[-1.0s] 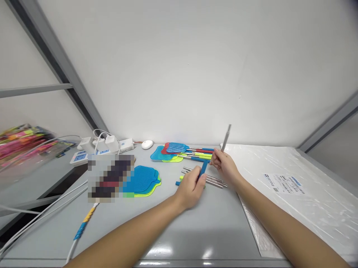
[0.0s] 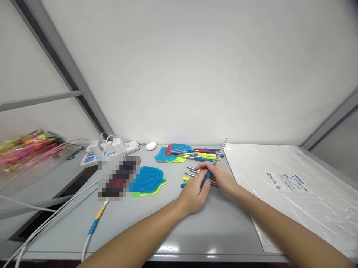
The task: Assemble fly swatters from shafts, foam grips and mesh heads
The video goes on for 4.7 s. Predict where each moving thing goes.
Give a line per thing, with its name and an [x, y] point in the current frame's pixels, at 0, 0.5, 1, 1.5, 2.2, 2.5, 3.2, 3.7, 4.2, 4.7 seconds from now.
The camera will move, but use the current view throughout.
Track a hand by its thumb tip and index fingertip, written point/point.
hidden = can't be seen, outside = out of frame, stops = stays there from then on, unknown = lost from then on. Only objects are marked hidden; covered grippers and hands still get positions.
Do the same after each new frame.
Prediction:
blue foam grip: [206, 179] [211, 186] [202, 208] [203, 209] [195, 189] [181, 187] [184, 189] [190, 196] [195, 202] [201, 205]
telescopic metal shaft: [220, 152] [222, 163] [210, 179] [210, 181] [186, 182] [163, 173] [171, 177] [164, 187] [172, 190] [179, 189]
left hand: [210, 180]/[213, 171] [214, 194]/[213, 193] [183, 182]/[186, 185] [182, 181]/[185, 184] [184, 165]/[193, 176] [147, 151]/[155, 163] [158, 158]/[165, 171] [149, 175]/[158, 184] [162, 180]/[169, 184] [177, 187]/[181, 188]
right hand: [206, 161]/[198, 168] [216, 149]/[220, 165] [200, 170]/[203, 189] [197, 176]/[201, 193] [187, 187]/[185, 183] [188, 196]/[186, 205] [189, 195]/[188, 205] [201, 204]/[201, 209] [207, 210]/[217, 226] [204, 213]/[203, 215]

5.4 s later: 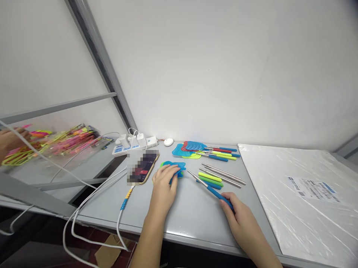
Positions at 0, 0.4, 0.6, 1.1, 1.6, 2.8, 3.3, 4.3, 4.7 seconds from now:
blue foam grip: [220, 197] [222, 196] [221, 196] [223, 198] [226, 201] [229, 201] [246, 208] [301, 232] [287, 225]
telescopic metal shaft: [197, 179] [197, 178] [197, 180] [200, 182] [202, 183] [208, 184] [219, 188] [217, 195] [213, 196]
blue mesh swatter head: [173, 167] [171, 163] [170, 162] [170, 160] [170, 159] [182, 161] [187, 169] [156, 181] [144, 183]
left hand: [176, 175]/[182, 170] [171, 174]/[179, 168] [172, 175]/[180, 167] [172, 179]/[184, 171] [172, 180]/[178, 175] [191, 169]/[197, 166] [212, 183]/[217, 180] [182, 181]/[190, 180] [177, 181]/[184, 183]
right hand: [222, 202]/[219, 199] [225, 202]/[219, 196] [226, 202]/[219, 194] [225, 204]/[219, 194] [225, 205]/[220, 197] [226, 202]/[222, 199] [223, 193]/[218, 188] [235, 205]/[233, 203] [230, 202]/[229, 208]

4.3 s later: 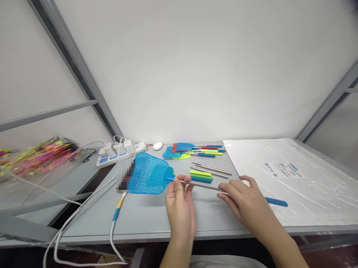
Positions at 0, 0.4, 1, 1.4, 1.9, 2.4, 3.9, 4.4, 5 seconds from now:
blue foam grip: [272, 201] [262, 198] [253, 191] [240, 186] [290, 189] [295, 184] [256, 181] [240, 189] [236, 192]
telescopic metal shaft: [207, 186] [202, 187] [194, 183] [177, 180] [174, 179] [185, 172] [171, 174] [175, 174] [171, 175]
blue mesh swatter head: [150, 175] [140, 177] [125, 175] [81, 176] [52, 173] [80, 159] [53, 166] [71, 150] [73, 151]
left hand: [174, 179]/[181, 177] [169, 179]/[176, 180] [181, 180]/[192, 178] [167, 176]/[176, 178] [123, 172]/[130, 174] [166, 167]/[176, 164] [169, 168]/[179, 168] [198, 174]/[208, 173] [136, 167]/[150, 161]
right hand: [223, 192]/[221, 191] [218, 190]/[219, 196] [209, 186]/[212, 191] [201, 183]/[206, 188] [245, 187]/[251, 191] [250, 180]/[251, 180] [252, 183]/[256, 185] [237, 191]/[244, 196] [231, 192]/[237, 199]

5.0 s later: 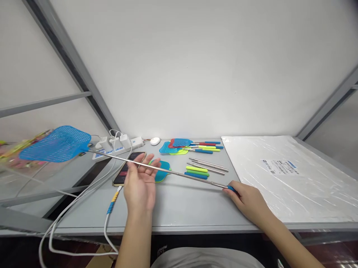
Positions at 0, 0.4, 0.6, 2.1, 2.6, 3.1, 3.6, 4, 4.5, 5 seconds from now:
blue foam grip: [232, 189] [228, 189] [231, 189] [228, 186] [216, 163] [207, 146] [212, 146] stops
telescopic metal shaft: [165, 170] [166, 176] [176, 175] [213, 179] [201, 158] [197, 145] stops
blue mesh swatter head: [58, 144] [71, 157] [89, 153] [183, 165] [173, 149] [179, 144] stops
telescopic metal shaft: [209, 164] [209, 164] [209, 164] [209, 164] [209, 164] [209, 164] [209, 164] [213, 165] [210, 153] [216, 149]
left hand: [129, 162]/[144, 156] [128, 166]/[141, 167] [150, 167]/[162, 168] [192, 168]/[192, 164] [181, 149]/[185, 150] [192, 155]/[195, 153] [188, 141]/[190, 145] [206, 153]/[205, 158] [191, 162]/[190, 165] [185, 166]/[185, 166]
right hand: [226, 189]/[232, 196] [224, 190]/[233, 198] [223, 190]/[234, 197] [225, 187]/[223, 185] [212, 162]/[212, 165] [202, 145]/[203, 147] [203, 152]/[203, 154] [207, 157]/[208, 161] [213, 154]/[213, 156] [215, 149]/[220, 158]

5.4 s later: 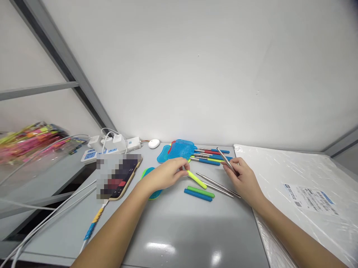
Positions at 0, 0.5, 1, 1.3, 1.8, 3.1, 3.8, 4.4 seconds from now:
telescopic metal shaft: [227, 161] [228, 161] [238, 166] [238, 165] [235, 168] [247, 170] [244, 173] [243, 163]
neon yellow foam grip: [197, 179] [219, 214] [195, 217] [212, 185] [209, 186] [233, 186] [232, 188] [231, 185]
left hand: [189, 171]/[190, 172] [216, 181]/[213, 185] [222, 212]/[214, 225] [218, 187]/[212, 194] [219, 187]/[209, 194] [219, 188]/[219, 186] [219, 189]/[220, 188] [227, 201]/[224, 198]
right hand: [226, 166]/[221, 167] [226, 167]/[223, 170] [232, 166]/[224, 168] [236, 161]/[227, 168] [227, 166]/[222, 175] [242, 169]/[238, 179] [238, 172]/[230, 182] [241, 162]/[235, 169]

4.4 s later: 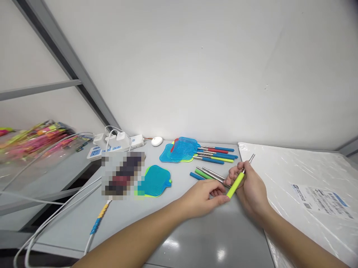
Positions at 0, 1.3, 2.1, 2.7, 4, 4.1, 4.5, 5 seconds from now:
telescopic metal shaft: [248, 162] [238, 175] [231, 178] [232, 182] [189, 191] [190, 191] [225, 183] [234, 175]
neon yellow foam grip: [235, 185] [218, 196] [214, 196] [227, 213] [209, 237] [210, 237] [241, 233] [242, 224]
neon yellow mesh swatter head: [152, 196] [152, 196] [153, 181] [153, 171] [183, 184] [182, 192] [197, 186] [209, 158]
stack of teal and green mesh heads: [155, 181] [155, 181] [155, 181] [161, 177] [173, 195] [172, 196] [164, 189] [154, 189]
left hand: [231, 201]/[228, 198] [211, 212]/[197, 215] [167, 206]/[165, 181] [155, 189]/[163, 177] [179, 212]/[176, 183] [179, 209]/[176, 178] [171, 198]/[171, 176] [204, 157]/[213, 155]
right hand: [247, 161]/[240, 168] [239, 168]/[231, 177] [232, 171]/[224, 179] [231, 168]/[231, 184] [179, 205]/[183, 197] [179, 206]/[182, 197] [212, 191]/[204, 180] [217, 178]/[209, 169]

